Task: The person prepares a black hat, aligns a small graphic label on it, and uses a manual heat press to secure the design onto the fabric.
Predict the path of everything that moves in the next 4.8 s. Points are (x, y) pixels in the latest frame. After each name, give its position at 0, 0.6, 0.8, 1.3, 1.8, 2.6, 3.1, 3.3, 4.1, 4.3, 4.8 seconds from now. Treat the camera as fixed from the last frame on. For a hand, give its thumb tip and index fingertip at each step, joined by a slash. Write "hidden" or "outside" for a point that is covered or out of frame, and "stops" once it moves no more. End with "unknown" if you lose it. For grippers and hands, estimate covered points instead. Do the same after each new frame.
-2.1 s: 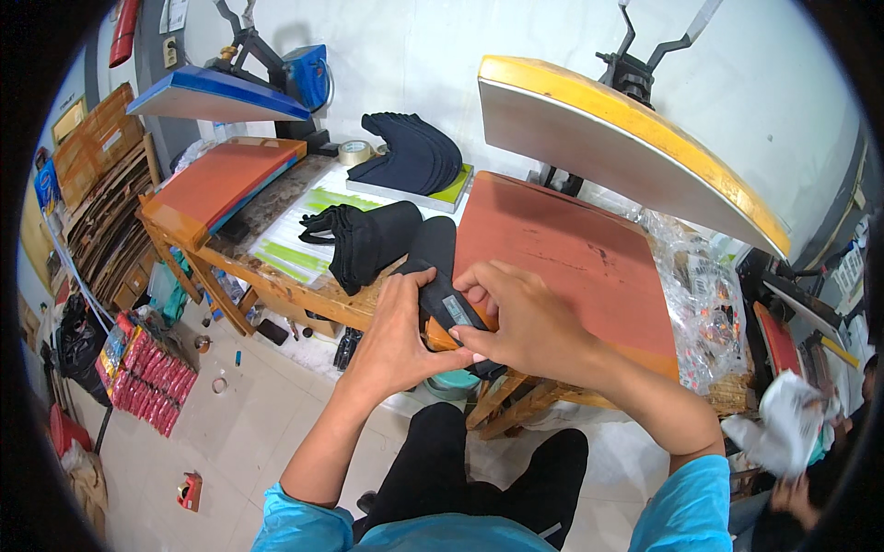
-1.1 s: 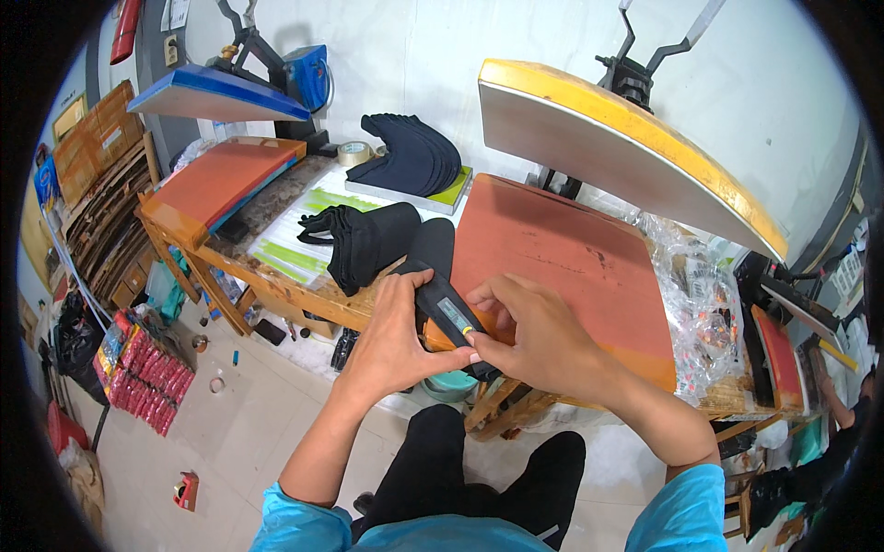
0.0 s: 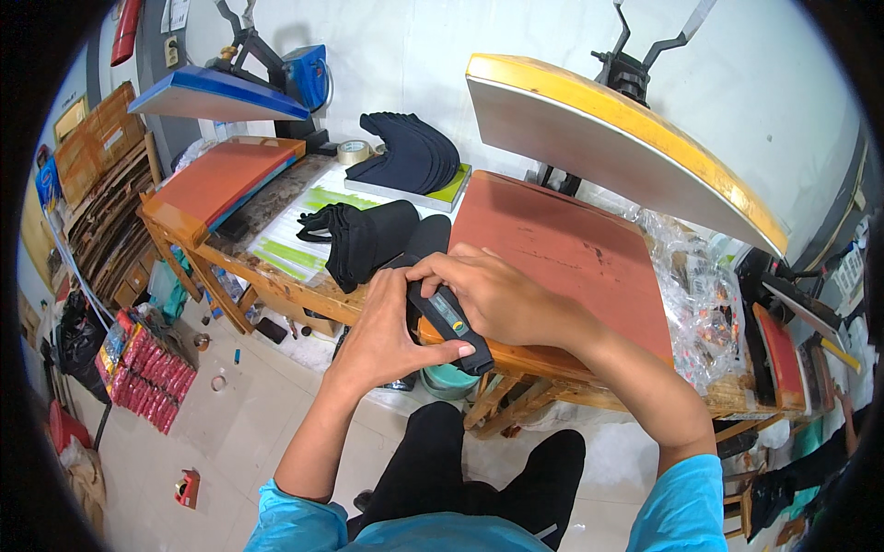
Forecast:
black visor hat: (428, 295) (431, 287) stops
right hand: (458, 289)/(416, 275) (476, 329)/(430, 276) (480, 345)/(427, 287) (468, 341)/(432, 290) (468, 335)/(430, 285) (460, 338)/(431, 280) (460, 334)/(424, 292) (458, 337)/(422, 306) (464, 336)/(444, 292) (487, 327)/(467, 288) (487, 354)/(471, 312)

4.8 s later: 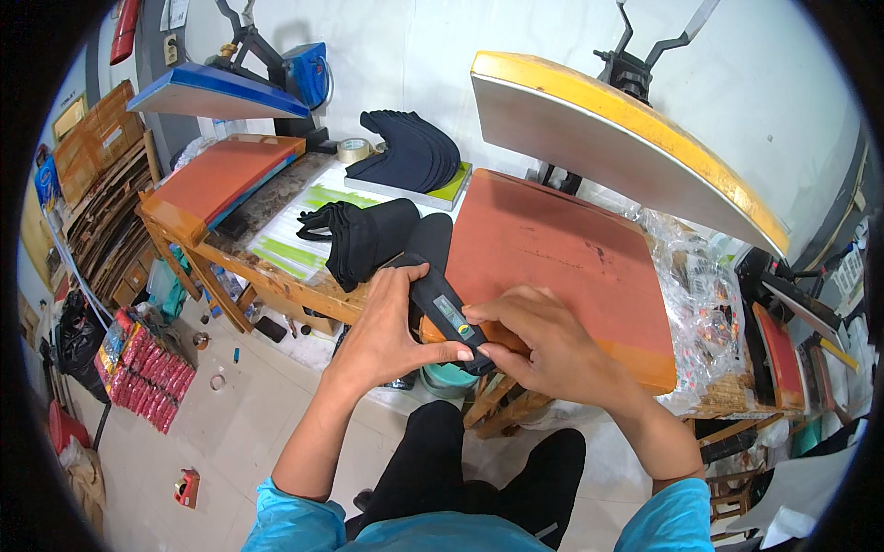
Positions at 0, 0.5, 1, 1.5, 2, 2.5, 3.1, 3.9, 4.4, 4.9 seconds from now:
yellow heat press lid with lever handle: (626, 137) (626, 137) (626, 137) (626, 137) (626, 137) (626, 137) (626, 137) (626, 137) (626, 137) (602, 194)
right hand: (489, 354)/(473, 312) (487, 357)/(471, 316) (487, 355)/(473, 314) (486, 352)/(464, 302) (490, 351)/(463, 299) (491, 352)/(462, 301) (488, 354)/(464, 297) (490, 356)/(470, 297) (742, 68)/outside unknown

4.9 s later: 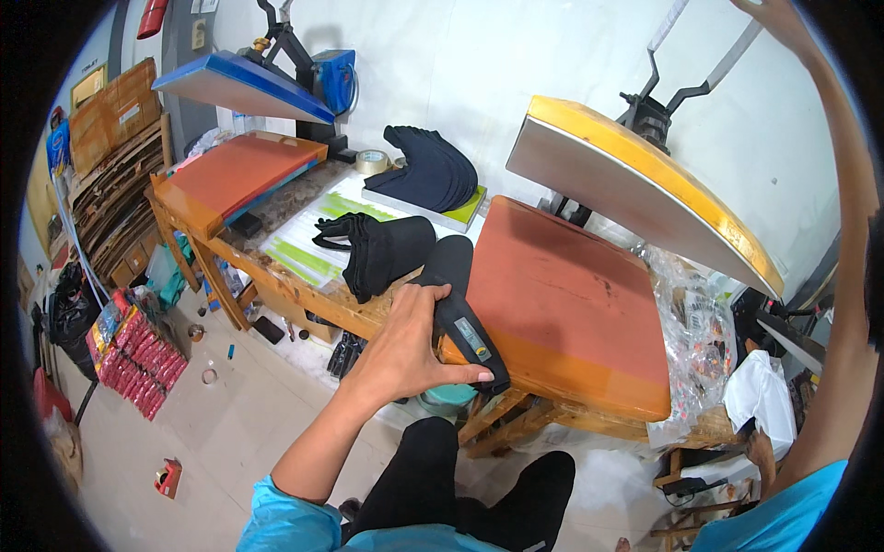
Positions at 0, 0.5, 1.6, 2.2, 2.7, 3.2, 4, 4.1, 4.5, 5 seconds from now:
black visor hat: (453, 301) (450, 302) (440, 292) (437, 295) (496, 354) hidden hidden hidden hidden hidden
yellow heat press lid with lever handle: (615, 230) (591, 267) (568, 293) (561, 294) (565, 301) (587, 309) (617, 320) (616, 321) (619, 326) (624, 327)
left hand: (480, 378)/(441, 291) (479, 375)/(439, 290) (481, 377)/(434, 289) (478, 379)/(429, 290) (516, 286)/(504, 220) (723, 288)/(697, 258) (690, 299)/(653, 291) (687, 297)/(651, 289) (691, 304)/(658, 290) (695, 308)/(660, 293)

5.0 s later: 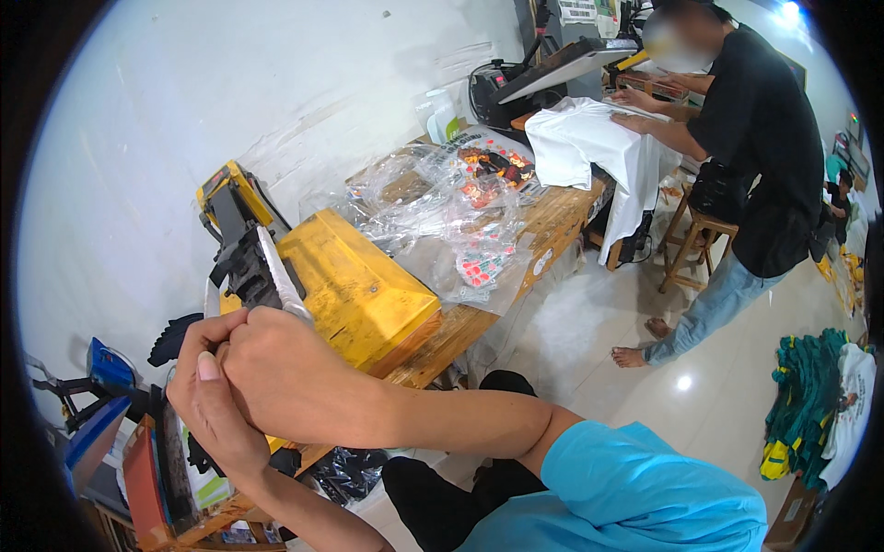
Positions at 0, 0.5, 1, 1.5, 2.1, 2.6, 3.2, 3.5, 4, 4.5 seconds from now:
yellow heat press lid with lever handle: (349, 293) (350, 290) (351, 290) (350, 290) (351, 289) (350, 289) (353, 289) (350, 290) (359, 285) (289, 350)
left hand: (198, 352)/(235, 323) (201, 354)/(235, 322) (201, 355)/(234, 322) (202, 355)/(234, 322) (202, 355)/(235, 322) (203, 356)/(234, 322) (204, 356)/(235, 321) (203, 355)/(235, 323) (216, 344)/(243, 313) (269, 502)/(238, 498)
right hand: (238, 385)/(254, 386) (239, 387)/(250, 381) (236, 388)/(248, 380) (233, 386)/(249, 379) (236, 387)/(249, 381) (236, 389)/(250, 380) (238, 388)/(252, 381) (239, 390)/(249, 385) (247, 368)/(253, 367) (265, 360)/(266, 358)

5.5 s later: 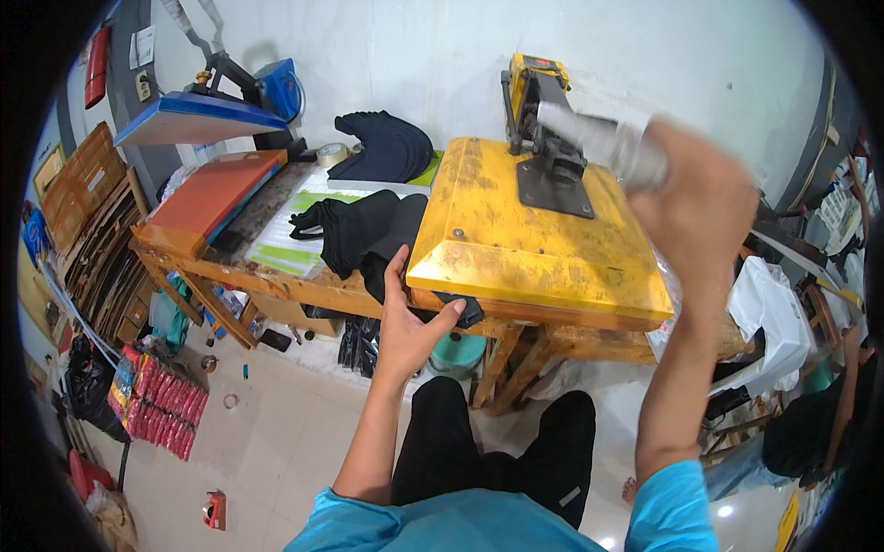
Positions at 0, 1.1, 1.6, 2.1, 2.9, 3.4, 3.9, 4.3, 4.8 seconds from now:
black visor hat: (391, 262) (408, 263) (407, 263) (403, 264) (416, 260) stops
yellow heat press lid with lever handle: (539, 232) hidden hidden (564, 108) (569, 103) stops

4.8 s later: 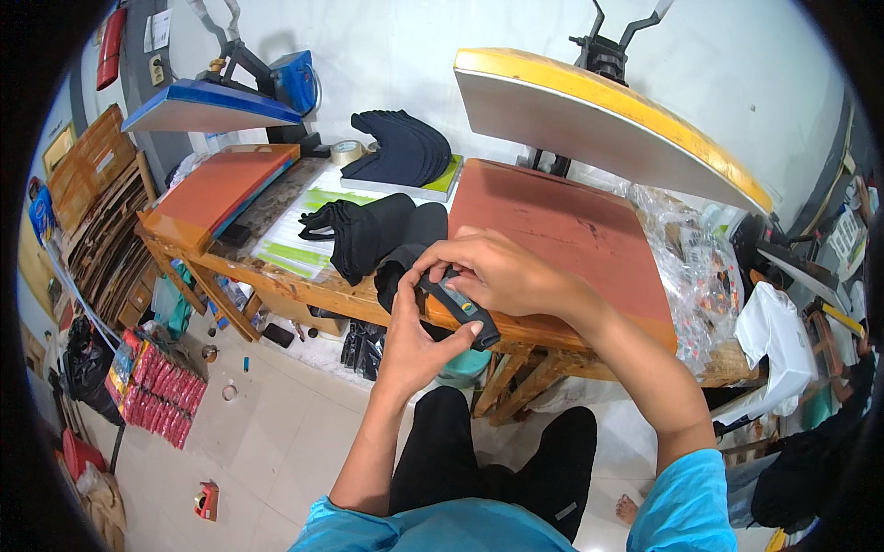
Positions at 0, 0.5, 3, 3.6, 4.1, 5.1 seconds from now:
yellow heat press lid with lever handle: (610, 121) (610, 121) (553, 229) (549, 240) (552, 247) (606, 270)
left hand: (472, 326)/(427, 267) (480, 327)/(427, 265) (470, 335)/(422, 267) (475, 331)/(418, 263) (426, 334)/(361, 246) (596, 222)/(566, 204)
right hand: (456, 281)/(426, 270) (480, 291)/(457, 282) (715, 41)/(710, 39) (679, 226)/(698, 222) (653, 247)/(665, 218) (530, 248)/(528, 254)

